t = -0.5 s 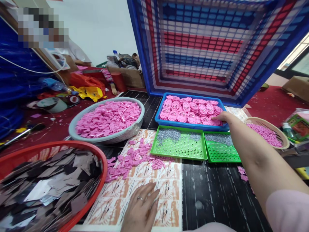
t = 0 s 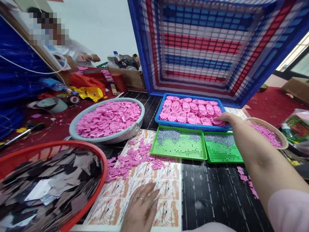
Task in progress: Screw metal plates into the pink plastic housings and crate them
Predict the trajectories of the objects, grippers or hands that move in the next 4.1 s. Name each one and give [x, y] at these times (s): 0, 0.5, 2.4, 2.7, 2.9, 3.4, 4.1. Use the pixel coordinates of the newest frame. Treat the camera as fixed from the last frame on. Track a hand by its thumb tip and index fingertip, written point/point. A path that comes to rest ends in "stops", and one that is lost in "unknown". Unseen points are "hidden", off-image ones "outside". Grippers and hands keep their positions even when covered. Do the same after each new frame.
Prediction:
pink plastic housing: hidden [215, 117] [201, 211] [201, 207] [204, 206] [204, 198] [196, 199]
pink plastic housing: hidden hidden hidden [218, 119] [220, 125] [223, 187] [223, 182]
left hand: [152, 202]/[158, 192] [153, 200]/[159, 192] [206, 224]/[201, 185] [204, 220]/[200, 183] [205, 216]/[201, 184] [209, 206]/[203, 180] [202, 215]/[199, 192]

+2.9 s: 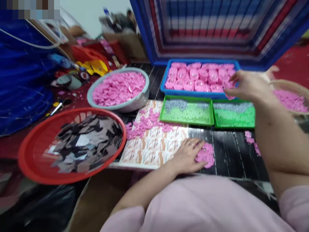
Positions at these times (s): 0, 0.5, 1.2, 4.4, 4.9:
pink plastic housing: [205, 159] [207, 155] [201, 155] [191, 158] [191, 158]
pink plastic housing: [208, 150] [210, 149] [207, 153] [206, 158] [206, 158]
pink plastic housing: [230, 89] [225, 146] [226, 142] hidden hidden
left hand: [206, 163]/[204, 143] [210, 158]/[206, 140] [203, 163]/[201, 148] [116, 125]/[111, 122] [91, 128]/[93, 125]
right hand: [224, 95]/[230, 85] [223, 151]/[229, 141] [207, 154]/[199, 143] unknown

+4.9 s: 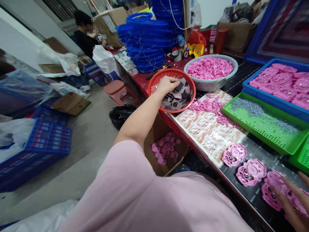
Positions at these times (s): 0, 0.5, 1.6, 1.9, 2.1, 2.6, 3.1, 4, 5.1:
pink plastic housing: hidden [285, 188] [303, 206] stops
small metal plate: hidden hidden hidden [280, 157] [288, 167] [239, 157] [231, 156] hidden hidden
small black metal plate: [180, 86] [204, 99] [260, 159] [250, 155] [234, 139] [214, 138] [219, 141] [264, 165] [250, 173]
small metal plate: hidden hidden hidden hidden hidden [219, 135] [224, 142] [236, 158] [233, 162]
left hand: [179, 83]/[179, 83] [206, 93]/[206, 96] [263, 157]/[266, 159] [254, 151]/[261, 154] [238, 133]/[238, 136] [219, 130]/[220, 135] [223, 144]/[224, 140] [246, 154]/[236, 159] [245, 158]/[233, 158]

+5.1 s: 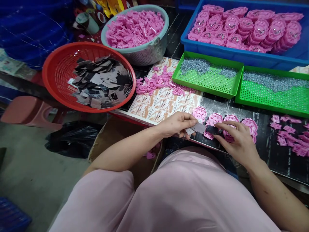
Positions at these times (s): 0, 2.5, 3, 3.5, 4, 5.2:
pink plastic housing: [250, 130] [250, 130] [250, 130] [250, 130] [253, 121] [251, 122]
small black metal plate: [212, 130] [222, 129] [222, 129] [222, 129] hidden hidden
small metal plate: [199, 128] [229, 132] [229, 132] hidden hidden hidden
small metal plate: [190, 131] [246, 135] [246, 136] [246, 136] hidden [254, 129]
left hand: [202, 121]/[196, 126] [125, 88]/[128, 76] [211, 133]/[213, 127] [245, 141]/[245, 131] [252, 134]/[249, 125] [250, 130]/[245, 128]
right hand: [217, 136]/[218, 126] [253, 137]/[253, 132] [260, 137]/[259, 133] unknown

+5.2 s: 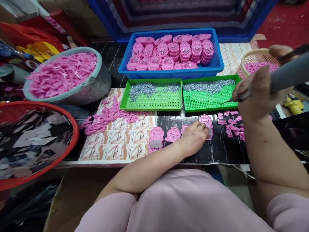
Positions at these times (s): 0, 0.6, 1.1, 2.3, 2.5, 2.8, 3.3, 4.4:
grey electric screwdriver: hidden [257, 66] [275, 109] [263, 109] [272, 79] [257, 63] [257, 67] [267, 114]

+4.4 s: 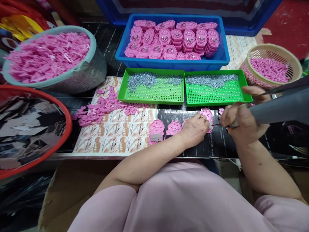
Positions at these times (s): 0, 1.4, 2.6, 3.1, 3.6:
grey electric screwdriver: [275, 110] [287, 86] [282, 59] [267, 55] [281, 95]
left hand: [207, 127]/[205, 126] [210, 132]/[207, 121] [207, 133]/[206, 126] [208, 133]/[207, 127] [205, 131]/[211, 125]
right hand: [242, 105]/[253, 89] [270, 72]/[278, 58] [258, 54]/[273, 44] [239, 56]/[243, 56] [263, 73]/[269, 62]

